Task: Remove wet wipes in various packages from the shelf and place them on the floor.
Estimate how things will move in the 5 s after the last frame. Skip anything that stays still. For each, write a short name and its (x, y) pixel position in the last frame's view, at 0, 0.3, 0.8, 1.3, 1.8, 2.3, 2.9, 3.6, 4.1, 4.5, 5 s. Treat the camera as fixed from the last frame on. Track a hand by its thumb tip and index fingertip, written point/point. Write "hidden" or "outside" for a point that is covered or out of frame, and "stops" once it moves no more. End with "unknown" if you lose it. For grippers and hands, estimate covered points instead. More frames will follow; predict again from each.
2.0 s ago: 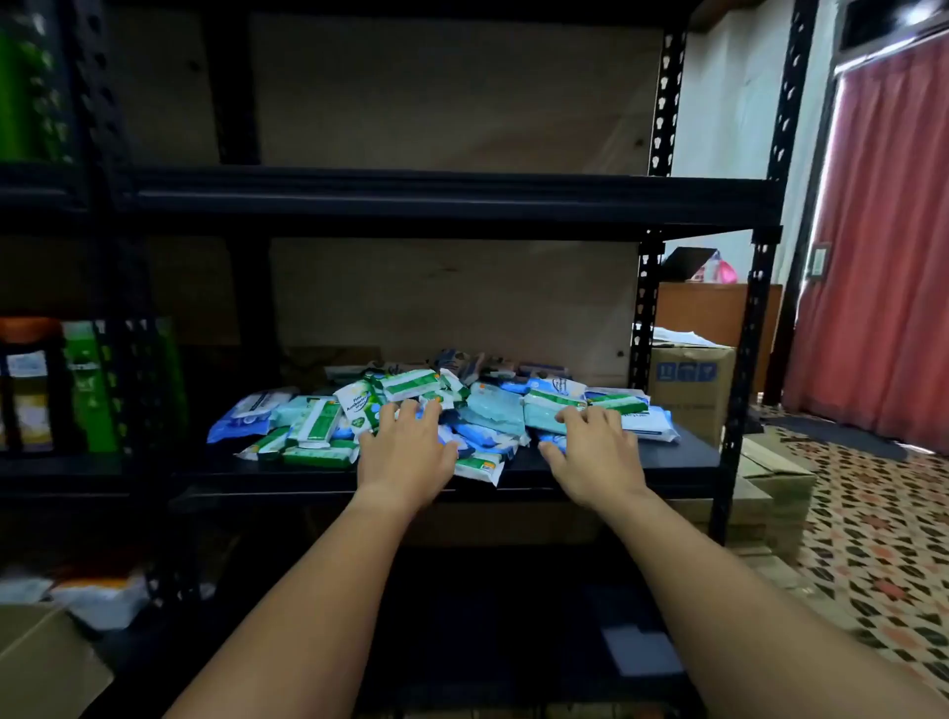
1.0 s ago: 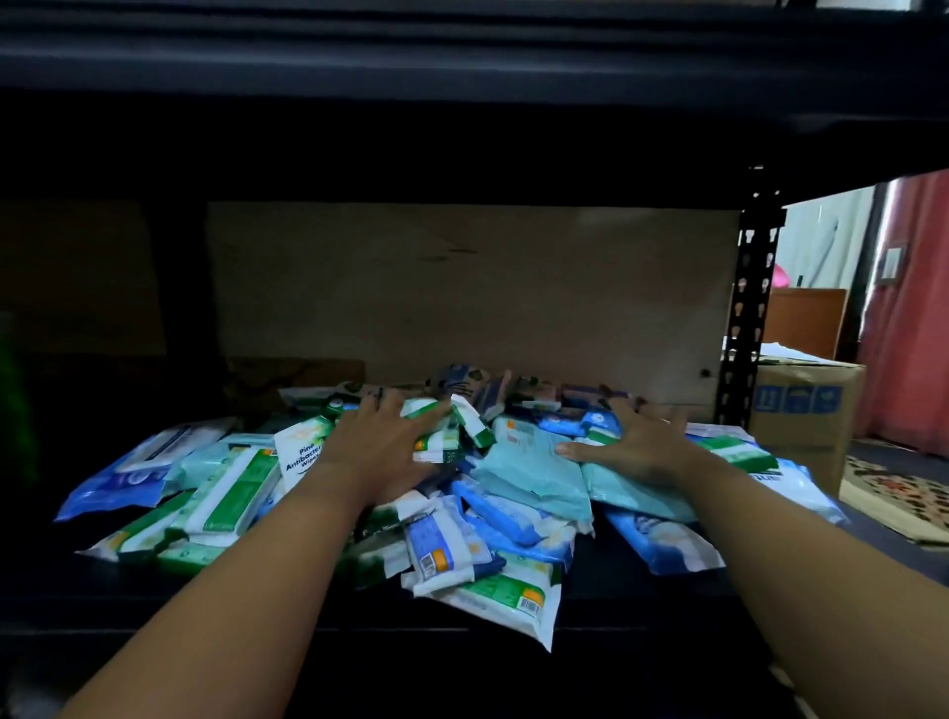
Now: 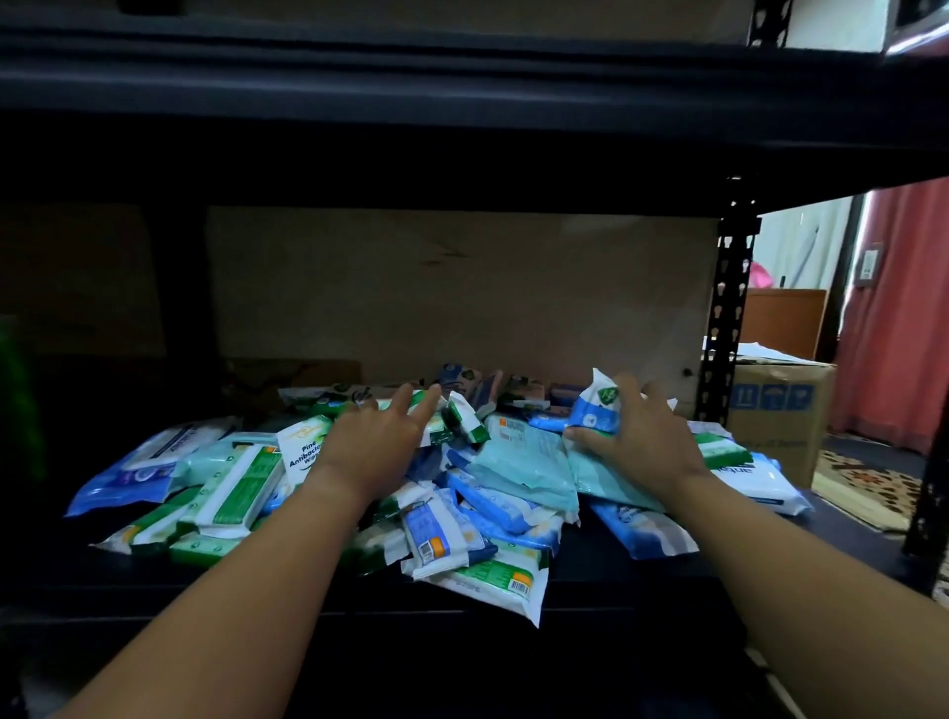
green and white wipe packs: (421, 414) (400, 416) (432, 709) outside outside outside stops
blue and green wipe pack pair: (599, 406) (607, 416) (573, 634) outside outside outside stops
large teal wipe pack: (523, 464) (523, 464) (523, 464) (523, 464) (523, 464) (523, 464) (523, 464) (523, 464) (544, 460) (547, 452) (523, 442)
large teal wipe pack: (605, 476) (605, 476) (605, 476) (605, 476) (605, 476) (605, 476) (605, 476) (605, 476) (602, 462) (597, 456) (632, 459)
left hand: (409, 438)/(438, 375) (388, 467)/(421, 379) outside/(480, 697) outside outside outside outside (566, 497)/(512, 420) (577, 512)/(548, 443) (545, 466)/(548, 434) (529, 470)/(537, 414)
right hand: (565, 433)/(611, 390) (577, 443)/(636, 389) outside/(593, 590) outside outside outside outside (626, 511)/(650, 458) (584, 501)/(585, 439) (614, 482)/(593, 441) (659, 480)/(631, 434)

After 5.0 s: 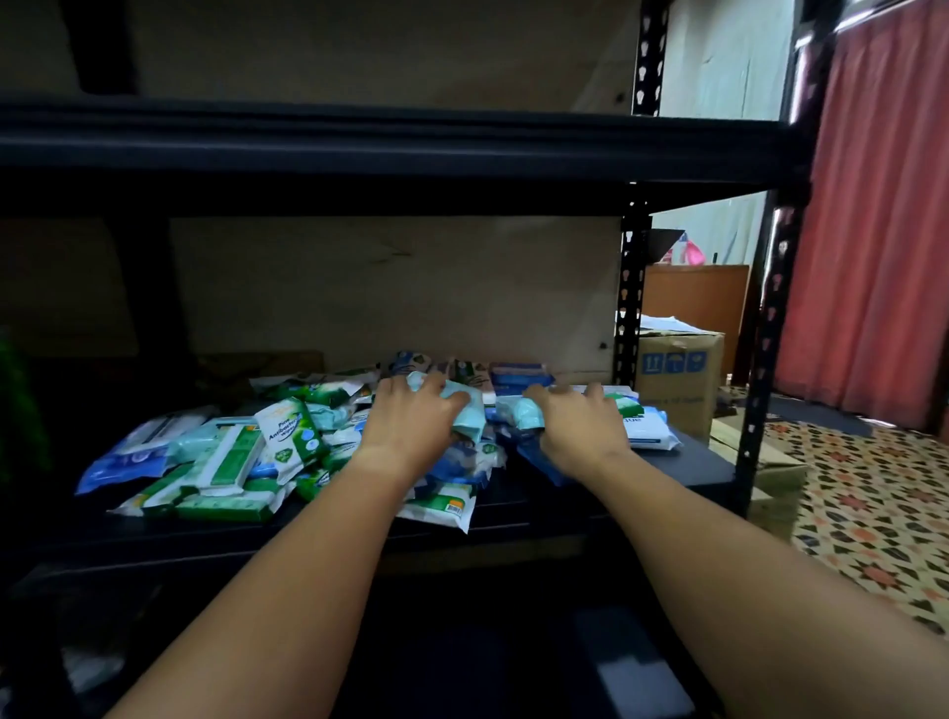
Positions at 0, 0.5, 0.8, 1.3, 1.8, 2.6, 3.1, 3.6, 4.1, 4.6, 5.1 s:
large teal wipe pack: (452, 406) (405, 531) (384, 703) outside outside outside hidden hidden hidden hidden hidden
large teal wipe pack: (531, 412) (561, 510) (548, 661) outside outside outside outside stops
blue and white wipe packs: hidden hidden hidden (440, 442) (440, 442) (440, 442) (440, 442) (440, 442) (440, 442) (448, 440) (466, 429)
blue wipe packs: (552, 459) (552, 459) (552, 459) (552, 459) (552, 459) (552, 459) (552, 459) (552, 459) (552, 459) (533, 442) (538, 436)
left hand: (458, 426)/(463, 384) (391, 627)/(415, 535) outside/(392, 706) outside outside outside outside/(406, 693) (472, 546)/(453, 440) (490, 474)/(483, 441) (476, 444)/(461, 433) (472, 422)/(463, 435)
right hand: (554, 427)/(536, 396) (593, 573)/(551, 496) outside/(549, 640) outside outside outside outside/(532, 710) (545, 499)/(556, 473) (511, 456)/(515, 418) (521, 457)/(514, 428) (531, 443)/(520, 421)

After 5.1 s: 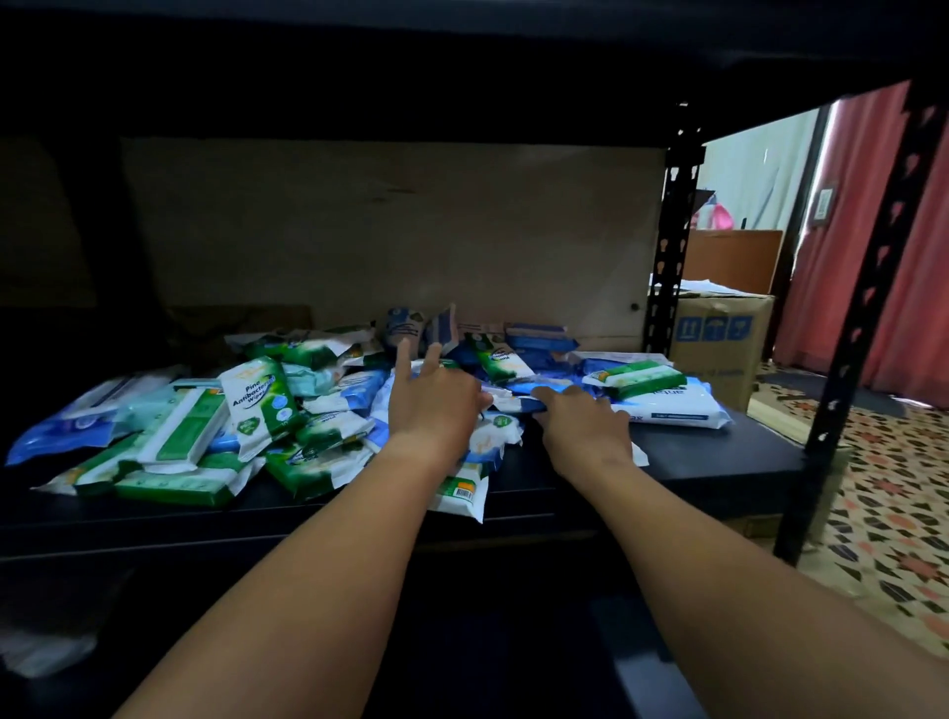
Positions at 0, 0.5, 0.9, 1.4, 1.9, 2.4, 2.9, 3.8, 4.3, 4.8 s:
blue and white wipe packs: (474, 397) (515, 421) (473, 588) outside outside outside stops
blue wipe packs: (560, 408) (604, 447) (599, 563) outside outside outside stops
small blue and white wipe pack: hidden hidden hidden hidden hidden hidden (364, 385) (364, 385) (399, 379) (435, 358)
green antibacterial wipe packs: hidden hidden (494, 397) (494, 397) (494, 397) (494, 397) (494, 397) (494, 397) (478, 377) (498, 345)
left hand: (482, 389)/(471, 404) (528, 458)/(508, 452) (482, 688)/(470, 631) outside outside outside outside/(364, 707) (446, 436)/(392, 392) (431, 415)/(402, 391) (435, 406)/(448, 372)
right hand: (552, 416)/(539, 389) (602, 470)/(588, 423) (610, 641)/(591, 571) outside outside outside outside (431, 403)/(488, 367) (456, 397)/(496, 396) (501, 377)/(522, 366)

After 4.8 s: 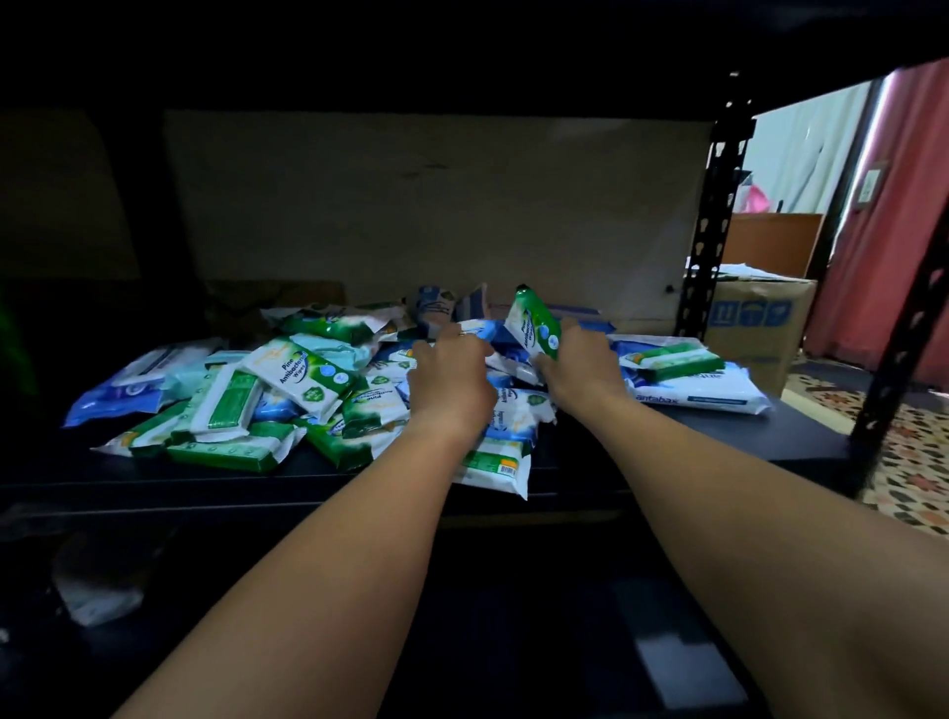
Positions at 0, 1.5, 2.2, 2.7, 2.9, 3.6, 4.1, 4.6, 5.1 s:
small blue and white wipe pack: (470, 335) outside outside stops
green antibacterial wipe packs: (534, 323) outside outside stops
white, green and blue wipe packs: (497, 457) (497, 457) (497, 457) (497, 457) (497, 457) (497, 457) (497, 457) (487, 427) (517, 429)
left hand: (471, 382)/(484, 349) outside outside outside outside (595, 486)/(541, 379) (589, 422)/(551, 374) (551, 404)/(525, 370) (594, 469)/(550, 401)
right hand: (537, 355)/(557, 345) outside outside outside outside (653, 442)/(683, 384) (622, 402)/(686, 329) (627, 393)/(674, 354) (639, 417)/(685, 368)

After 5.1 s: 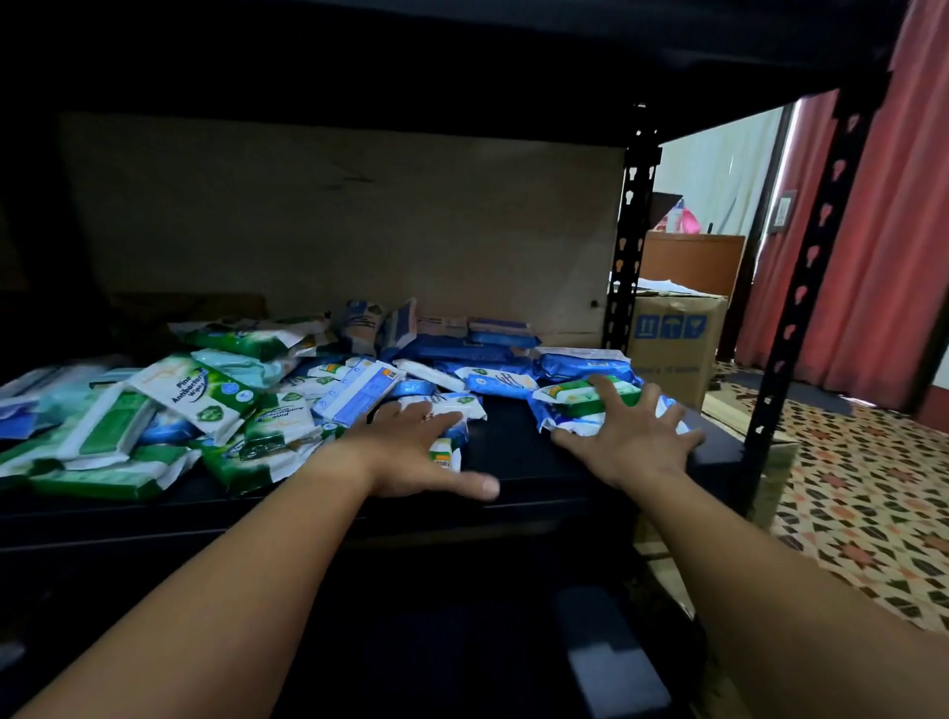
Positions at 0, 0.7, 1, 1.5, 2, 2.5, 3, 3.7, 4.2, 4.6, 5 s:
white, green and blue wipe packs: (423, 445) (440, 455) (439, 465) (417, 554) outside outside outside stops
large blue-white pack with green pack: (596, 405) (561, 424) (561, 440) (587, 525) outside outside outside stops
white and blue antibacterial wipe packs: (449, 406) (449, 406) (449, 406) (449, 406) (449, 406) (449, 406) (449, 406) (449, 406) (449, 406) (449, 406) (414, 405)
left hand: (495, 483)/(466, 415) (454, 495)/(481, 418) (455, 502)/(483, 425) (444, 632)/(456, 492) outside outside outside outside (335, 465)/(314, 410) (385, 414)/(349, 362) (374, 413)/(343, 369)
right hand: (552, 428)/(597, 380) (527, 453)/(575, 387) (558, 485)/(578, 398) (652, 603)/(616, 493) outside outside outside outside/(441, 718) (423, 470)/(440, 430) (399, 419)/(419, 369) (381, 415)/(410, 382)

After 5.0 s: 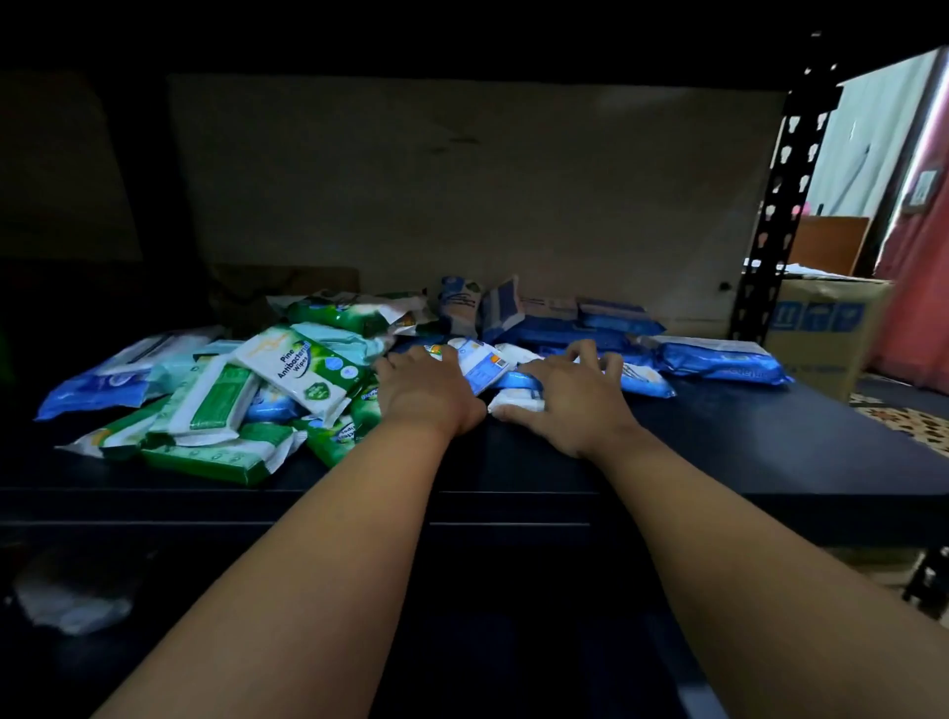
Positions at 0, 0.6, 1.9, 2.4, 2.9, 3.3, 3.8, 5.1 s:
light blue and green wipe packs: (470, 366) (492, 389) (510, 357) (558, 460) outside outside outside hidden
white and blue antibacterial wipe packs: (520, 394) (542, 408) (578, 364) (652, 457) outside outside outside hidden
left hand: (480, 401)/(445, 350) (492, 429)/(485, 358) (478, 377)/(498, 318) (513, 460)/(550, 380) outside outside outside (488, 411)/(475, 356)
right hand: (493, 404)/(519, 367) (499, 423)/(551, 374) (545, 389)/(566, 336) (620, 527)/(634, 445) outside outside outside (566, 425)/(610, 377)

